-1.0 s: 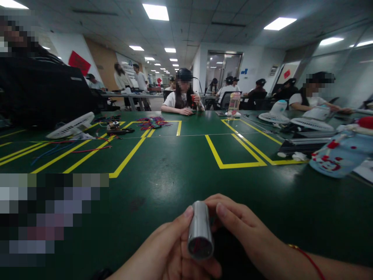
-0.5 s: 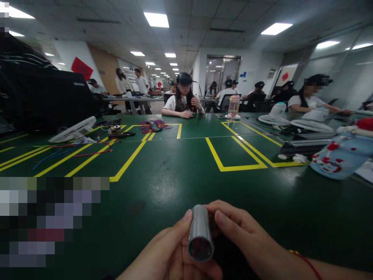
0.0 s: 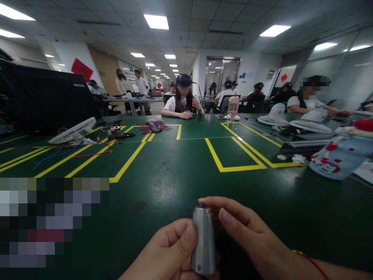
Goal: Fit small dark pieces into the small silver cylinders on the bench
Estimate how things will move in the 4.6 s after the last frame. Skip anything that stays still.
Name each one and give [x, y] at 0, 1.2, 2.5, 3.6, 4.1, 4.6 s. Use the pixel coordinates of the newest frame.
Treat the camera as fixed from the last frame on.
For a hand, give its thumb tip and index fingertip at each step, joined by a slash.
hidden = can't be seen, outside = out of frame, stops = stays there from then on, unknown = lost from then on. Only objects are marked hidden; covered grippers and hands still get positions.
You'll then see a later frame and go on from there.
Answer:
small silver cylinder: [203, 240] [202, 210] [328, 195] hidden hidden [284, 186]
small dark ring piece: [202, 205] hidden [191, 217] hidden hidden hidden
left hand: [199, 224]/[210, 236] [202, 206]/[207, 199] [153, 225]/[159, 212] [151, 228]/[157, 221] unknown
right hand: [218, 213]/[201, 206] [204, 228]/[202, 189] [316, 197]/[326, 180] unknown

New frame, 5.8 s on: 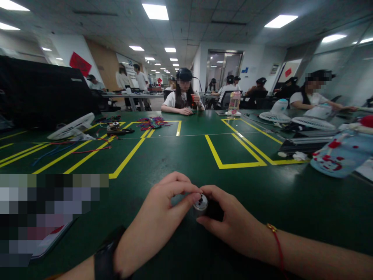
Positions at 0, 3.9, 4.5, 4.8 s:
small silver cylinder: [200, 206] hidden [194, 221] [189, 215]
left hand: [198, 194]/[204, 199] [167, 225]/[179, 213] [195, 226]/[202, 206] [193, 218]/[188, 220]

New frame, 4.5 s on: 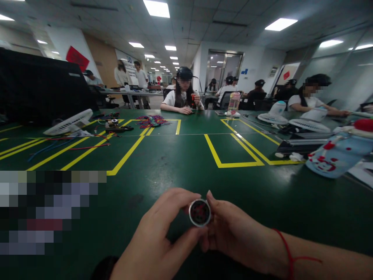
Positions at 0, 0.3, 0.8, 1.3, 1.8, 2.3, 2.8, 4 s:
small silver cylinder: [200, 212] [195, 207] [205, 243] [206, 245] hidden [201, 213] [202, 209] [318, 190]
small dark ring piece: hidden hidden hidden hidden hidden [200, 207] hidden [189, 214]
left hand: [196, 221]/[202, 202] [194, 214]/[188, 216] [203, 216]/[214, 244] [201, 215]/[215, 265] [200, 242]/[209, 221] [194, 216]/[199, 204] [189, 199]/[194, 201] [156, 206]/[159, 202]
right hand: [210, 194]/[196, 218] [211, 202]/[196, 195] [205, 200]/[194, 237] [204, 202]/[195, 244] [213, 261]/[188, 216] [201, 224]/[195, 200] [203, 226]/[196, 201] unknown

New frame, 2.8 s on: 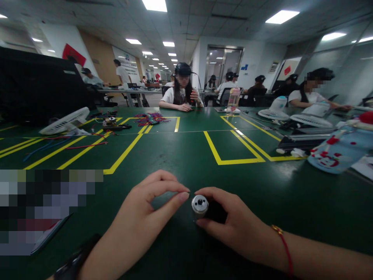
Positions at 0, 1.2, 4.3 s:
small silver cylinder: [199, 208] [324, 186] [279, 183]
left hand: [188, 197]/[192, 199] [154, 205]/[157, 201] [156, 208]/[159, 211]

